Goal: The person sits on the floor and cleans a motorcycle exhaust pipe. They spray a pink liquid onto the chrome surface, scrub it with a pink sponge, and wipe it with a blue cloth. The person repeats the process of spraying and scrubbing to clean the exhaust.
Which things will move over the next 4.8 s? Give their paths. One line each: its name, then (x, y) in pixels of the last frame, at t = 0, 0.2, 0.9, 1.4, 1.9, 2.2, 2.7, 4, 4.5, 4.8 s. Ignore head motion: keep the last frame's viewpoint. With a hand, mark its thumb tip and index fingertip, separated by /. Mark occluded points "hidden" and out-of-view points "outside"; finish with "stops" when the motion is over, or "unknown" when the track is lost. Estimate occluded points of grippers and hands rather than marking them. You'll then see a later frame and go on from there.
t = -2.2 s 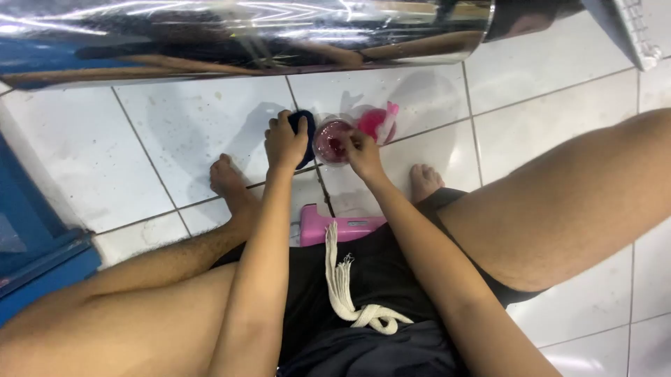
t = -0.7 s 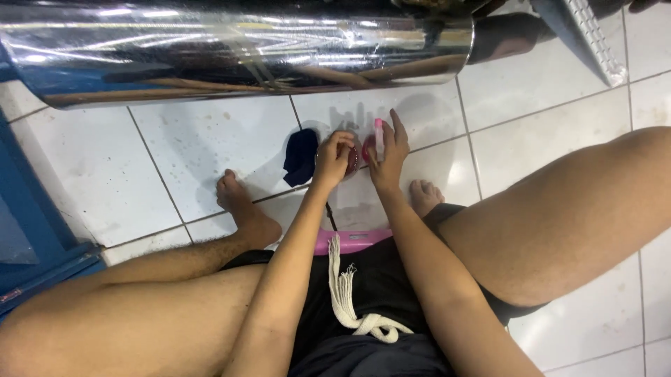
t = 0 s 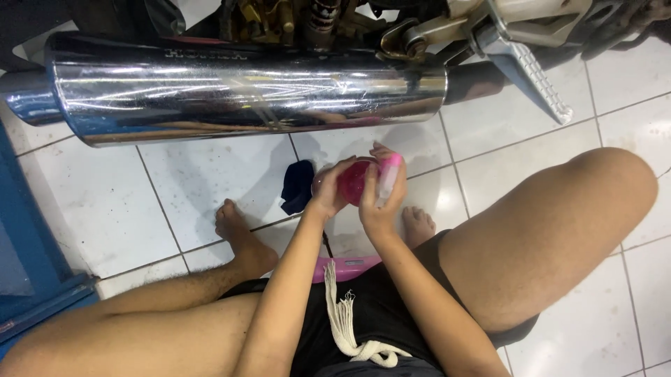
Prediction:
pink spray bottle: (367, 182) (359, 182) (303, 211) (286, 216) (253, 239) (279, 215) (345, 179) (356, 166) (364, 166) (364, 166)
left hand: (353, 156)/(360, 159) (348, 159)/(357, 162) (318, 170)/(332, 162) (318, 171)/(333, 150) (290, 174)/(313, 173) (320, 159)/(339, 153) (350, 143)/(355, 151) (321, 190)/(319, 169) (318, 177)/(319, 173) (322, 176)/(319, 172)
right hand: (373, 164)/(373, 160) (354, 160)/(354, 156) (285, 198)/(284, 198) (291, 179)/(287, 188) (254, 210)/(254, 212) (296, 180)/(293, 186) (349, 153)/(348, 154) (347, 175)/(378, 152) (328, 199)/(321, 184) (337, 195)/(328, 176)

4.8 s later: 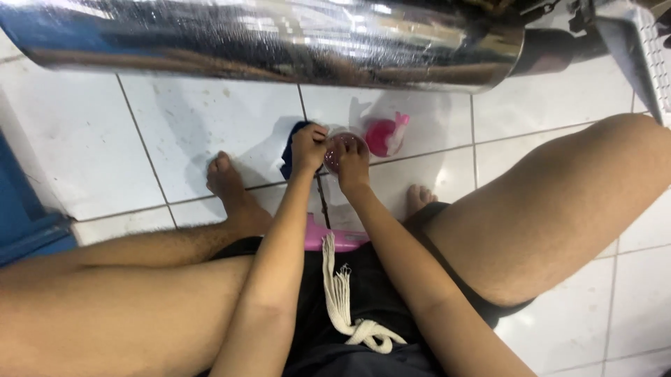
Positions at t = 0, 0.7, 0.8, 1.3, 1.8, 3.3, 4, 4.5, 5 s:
small dark pink sponge: (342, 153) (351, 154) (366, 141) (449, 94) (418, 65) (479, 51) (503, 58) (445, 76) (506, 73)
left hand: (331, 140)/(328, 134) (335, 136)/(331, 131) (318, 121)/(313, 115) (145, 248)/(117, 233) (114, 271)/(87, 268) (117, 262)/(121, 224) outside outside outside
right hand: (343, 162)/(337, 140) (335, 159)/(344, 142) (353, 148)/(359, 132) (418, 101)/(459, 77) (392, 78)/(427, 42) (448, 54)/(487, 21) (470, 53)/(510, 18) (415, 83)/(455, 57) (470, 78)/(508, 52)

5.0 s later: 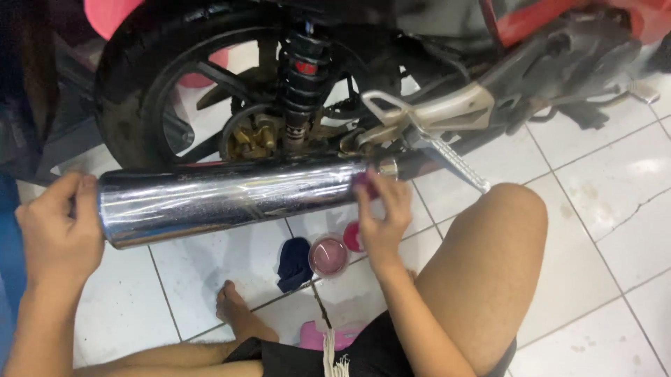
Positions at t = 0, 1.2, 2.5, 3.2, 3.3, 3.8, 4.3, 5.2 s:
small dark pink sponge: (366, 183) (364, 199) (337, 203) (342, 185) (316, 194) (321, 180) (274, 196) (250, 170)
right hand: (360, 187)/(369, 171) (364, 203)/(367, 197) (336, 208)/(341, 204) (338, 186)/(348, 169) (313, 199)/(315, 183) (315, 184)/(319, 169) (276, 205)/(273, 188) (251, 176)/(239, 154)

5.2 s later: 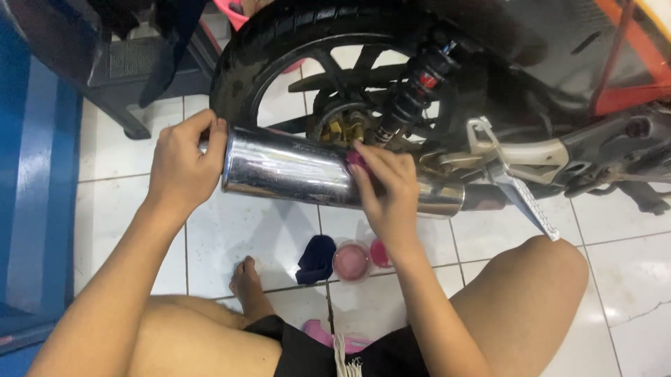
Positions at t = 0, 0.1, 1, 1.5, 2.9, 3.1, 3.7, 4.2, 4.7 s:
small dark pink sponge: (356, 160) (334, 172) (322, 150) (271, 162) (233, 175) (241, 149) (286, 159) (252, 167) (252, 176)
left hand: (216, 121)/(219, 151) (218, 122)/(218, 150) (213, 119)/(224, 148) (216, 119)/(224, 147) (215, 123)/(222, 147) (218, 123)/(224, 148) (211, 119)/(220, 147) (207, 119)/(218, 149) (218, 120)/(217, 136)
right hand: (353, 166)/(355, 144) (333, 183)/(330, 159) (321, 154)/(317, 135) (278, 172)/(266, 151) (240, 182)/(222, 171) (239, 159)/(229, 141) (288, 168)/(285, 151) (250, 173)/(247, 161) (253, 183)/(250, 172)

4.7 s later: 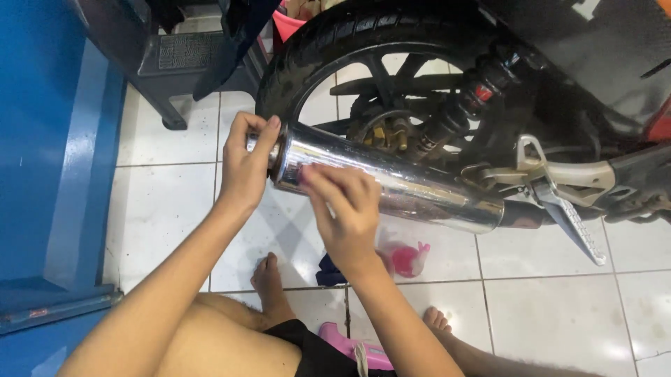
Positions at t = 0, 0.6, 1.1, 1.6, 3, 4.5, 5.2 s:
small dark pink sponge: (306, 175) (377, 177) (360, 197) (408, 204) (412, 215) (396, 223) (397, 218)
right hand: (305, 181)/(306, 170) (374, 181)/(382, 166) (355, 203)/(359, 191) (408, 207)/(417, 196) (403, 215)/(417, 217) (381, 219)/(397, 219) (370, 208)/(405, 205)

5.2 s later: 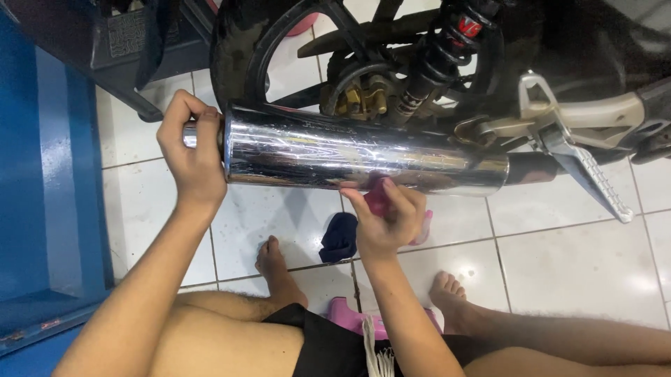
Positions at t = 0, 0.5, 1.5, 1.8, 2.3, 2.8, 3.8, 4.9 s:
small dark pink sponge: (377, 197) (371, 198) (373, 192) (353, 195) (342, 188) (277, 176) (293, 190) (387, 204)
right hand: (347, 189)/(386, 181) (353, 198)/(393, 181) (355, 198)/(385, 187) (338, 204)/(356, 195) (327, 190)/(350, 181) (263, 187)/(272, 177) (281, 197)/(289, 190) (377, 206)/(396, 208)

